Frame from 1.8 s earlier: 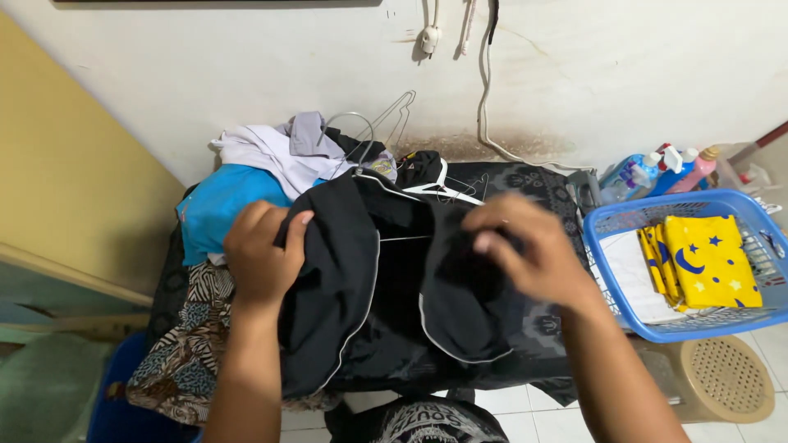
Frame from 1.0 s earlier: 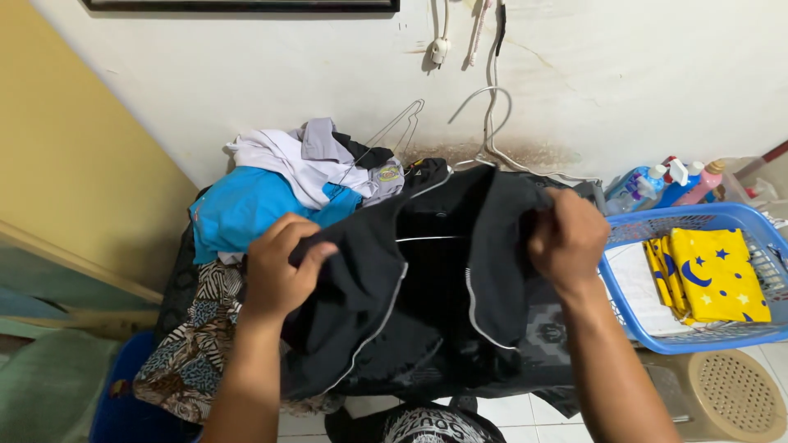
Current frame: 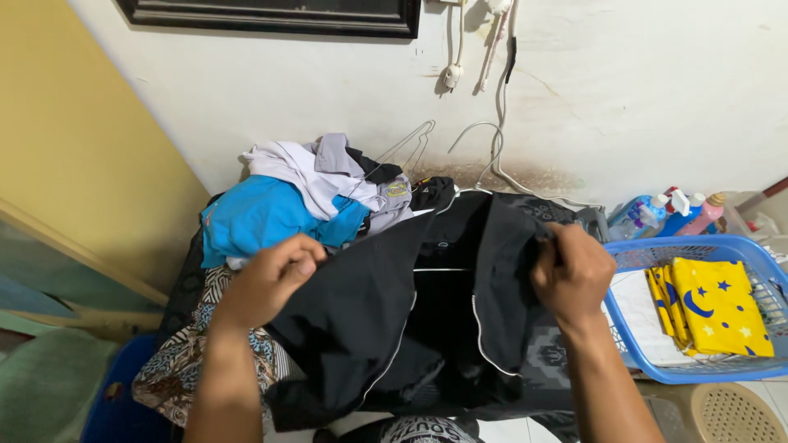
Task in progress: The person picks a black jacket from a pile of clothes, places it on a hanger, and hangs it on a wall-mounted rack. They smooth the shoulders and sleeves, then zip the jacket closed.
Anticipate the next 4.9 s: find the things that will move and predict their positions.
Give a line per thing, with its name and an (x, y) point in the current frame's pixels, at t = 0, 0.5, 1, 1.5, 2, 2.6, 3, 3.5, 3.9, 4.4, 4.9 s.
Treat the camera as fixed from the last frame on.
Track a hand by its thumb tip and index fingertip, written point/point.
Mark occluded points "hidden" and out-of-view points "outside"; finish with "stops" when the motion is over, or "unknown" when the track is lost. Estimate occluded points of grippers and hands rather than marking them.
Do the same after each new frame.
black zip jacket: (425, 308) (467, 265) (464, 270) (432, 295) (416, 291) (413, 299) (411, 302) (427, 298) (468, 290) (514, 292) (534, 305)
metal wire hanger: (475, 188) (597, 125) (590, 140) (478, 184) (442, 185) (440, 188) (429, 191) (453, 195) (507, 199) (574, 207) (621, 229)
left hand: (313, 265)/(321, 262) (319, 314)/(300, 310) (323, 263)/(309, 239) (375, 243)/(369, 232) (358, 239)/(348, 229) (350, 265)/(341, 228) (345, 268)/(332, 239) (362, 274)/(354, 242) (403, 270)/(398, 235) (465, 266)/(461, 230) (491, 263)/(500, 226)
right hand: (549, 234)/(542, 229) (639, 210)/(644, 204) (620, 214)/(621, 199) (543, 229)/(541, 220) (500, 279)/(524, 222) (504, 277)/(516, 241) (495, 270)/(512, 250) (521, 283)/(537, 258) (571, 278)/(590, 249) (634, 292)/(657, 262) (659, 339)/(700, 311)

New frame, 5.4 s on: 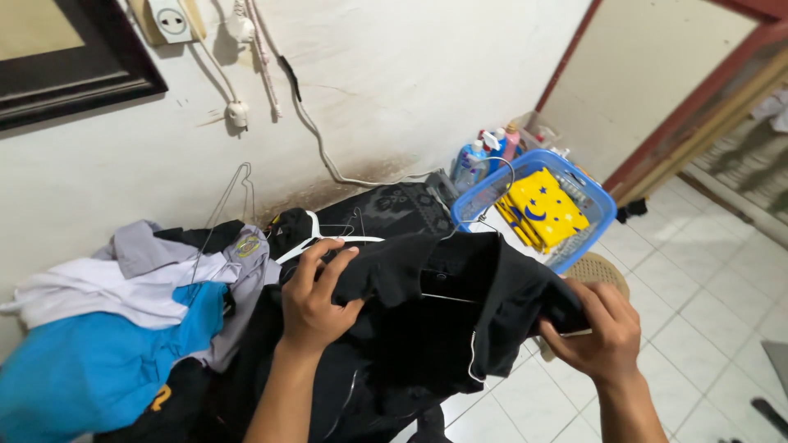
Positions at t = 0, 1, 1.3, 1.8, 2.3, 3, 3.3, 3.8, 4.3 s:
black zip jacket: (419, 326) outside outside outside outside outside outside outside outside
metal wire hanger: (480, 221) (614, 399) outside hidden hidden hidden hidden hidden hidden
left hand: (354, 288)/(355, 249) (449, 376)/(454, 336) outside outside outside outside outside outside outside
right hand: (544, 315)/(565, 281) outside outside unknown

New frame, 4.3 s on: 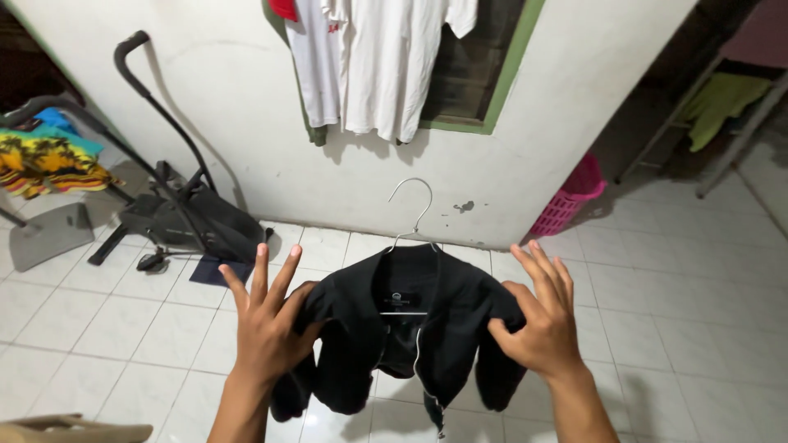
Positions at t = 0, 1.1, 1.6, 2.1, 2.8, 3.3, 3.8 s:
black zip jacket: (400, 326) (357, 310) (367, 312) (363, 324) (355, 325) stops
metal wire hanger: (415, 233) (381, 207) (393, 207) (387, 219) (379, 222) stops
left hand: (324, 320)/(317, 287) (285, 281)/(277, 249) (293, 284)/(282, 252) (288, 305)/(280, 272) (277, 307)/(270, 274) (274, 307)/(273, 273) (281, 308)/(275, 273)
right hand: (499, 312)/(499, 292) (463, 298)/(463, 281) (481, 297)/(479, 280) (478, 306)/(477, 289) (470, 309)/(467, 289) (465, 317)/(464, 296) (471, 318)/(471, 301)

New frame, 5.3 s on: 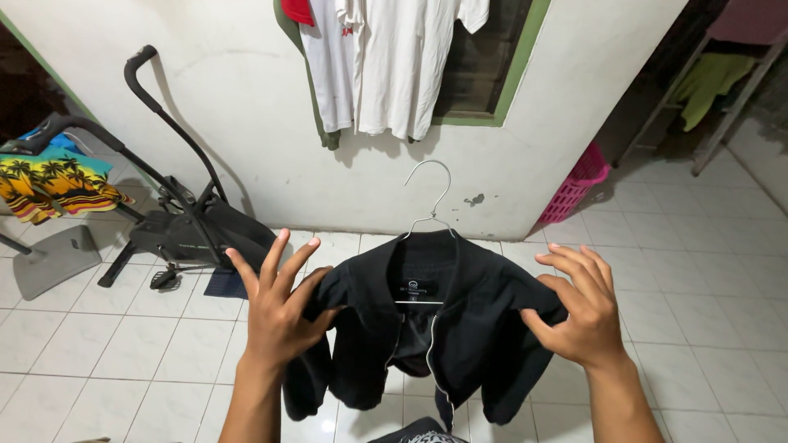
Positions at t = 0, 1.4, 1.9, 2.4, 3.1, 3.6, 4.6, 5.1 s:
black zip jacket: (419, 320) (417, 319) (415, 318) (361, 330) (357, 335) (410, 341) (449, 359) (443, 361)
metal wire hanger: (432, 218) (431, 221) (426, 223) (375, 240) (368, 232) (417, 242) (456, 253) (454, 252)
left hand: (342, 307)/(332, 272) (336, 298)/(330, 271) (330, 298)/(323, 274) (289, 329)/(278, 299) (283, 320)/(270, 296) (331, 330)/(317, 307) (362, 344)/(352, 316) (349, 342)/(345, 320)
right hand: (529, 303)/(536, 289) (516, 301)/(527, 287) (509, 304)/(520, 290) (469, 322)/(468, 298) (453, 317)/(456, 293) (508, 328)/(512, 306) (550, 345)/(551, 323) (548, 343)/(550, 323)

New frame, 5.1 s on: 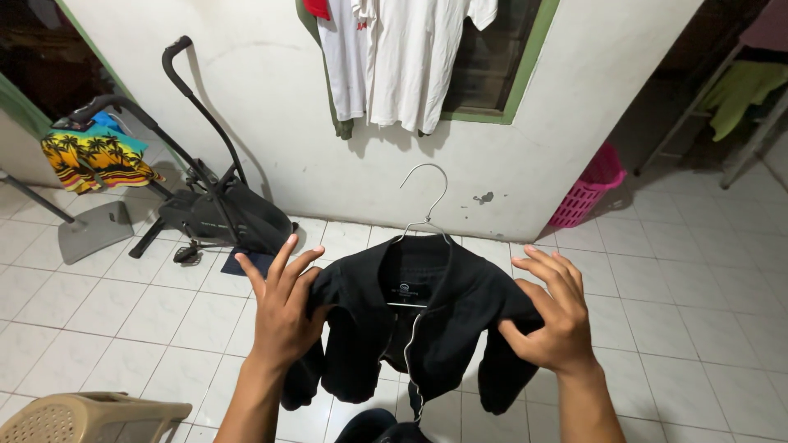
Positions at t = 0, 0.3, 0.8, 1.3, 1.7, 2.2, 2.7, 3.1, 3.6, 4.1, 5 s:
black zip jacket: (409, 320) (408, 322) (406, 313) (409, 262) (400, 215) (377, 178) (366, 173) (361, 173) (365, 171) stops
metal wire hanger: (427, 223) (424, 223) (424, 212) (427, 163) (417, 132) (393, 105) (384, 107) (380, 107) (384, 106) (384, 107) (386, 100)
left hand: (328, 299)/(325, 276) (326, 302)/(322, 277) (319, 291)/(323, 265) (334, 238)/(331, 207) (333, 199)/(332, 169) (319, 171)/(315, 143) (316, 163)/(311, 139) (309, 162)/(306, 138) (314, 159)/(311, 138) (314, 160)/(311, 138) (313, 153)/(312, 128)
right hand: (507, 311)/(509, 291) (506, 312)/(505, 292) (504, 298)/(502, 275) (499, 244)/(504, 217) (479, 200)/(482, 179) (452, 167)/(451, 149) (439, 164)/(436, 147) (434, 165)/(432, 147) (437, 165)/(435, 148) (436, 166)/(435, 149) (435, 159)/(438, 141)

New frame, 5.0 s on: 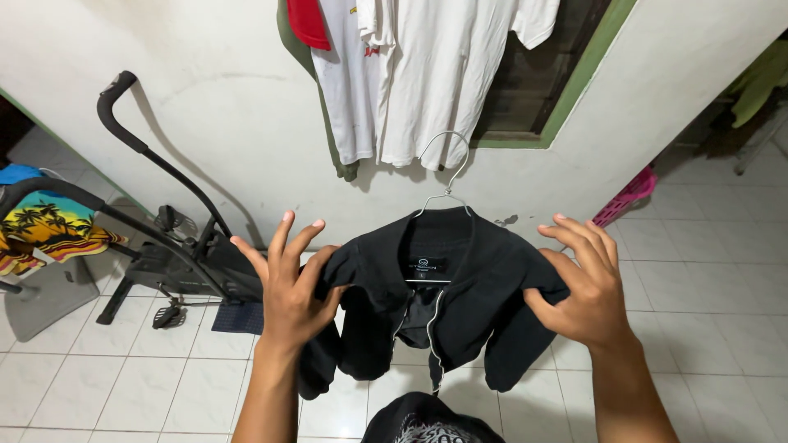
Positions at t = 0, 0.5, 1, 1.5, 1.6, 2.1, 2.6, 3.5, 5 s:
black zip jacket: (428, 298) (426, 298) (424, 299) (426, 296) (423, 295) (421, 297) (414, 300) (431, 235) (493, 166)
metal wire hanger: (447, 194) (446, 200) (442, 202) (444, 199) (440, 197) (438, 196) (431, 196) (434, 146) (490, 87)
left hand: (341, 273)/(340, 248) (341, 274)/(335, 254) (339, 278)/(334, 256) (343, 280)/(338, 252) (342, 280)/(332, 253) (338, 273)/(331, 250) (330, 277)/(323, 251) (363, 232)/(348, 209) (428, 168)/(420, 138)
right hand: (526, 276)/(534, 257) (525, 278)/(534, 261) (520, 282)/(528, 262) (524, 278)/(532, 261) (521, 277)/(529, 259) (519, 280)/(529, 259) (514, 280)/(524, 260) (520, 212)/(520, 189) (564, 138)/(566, 120)

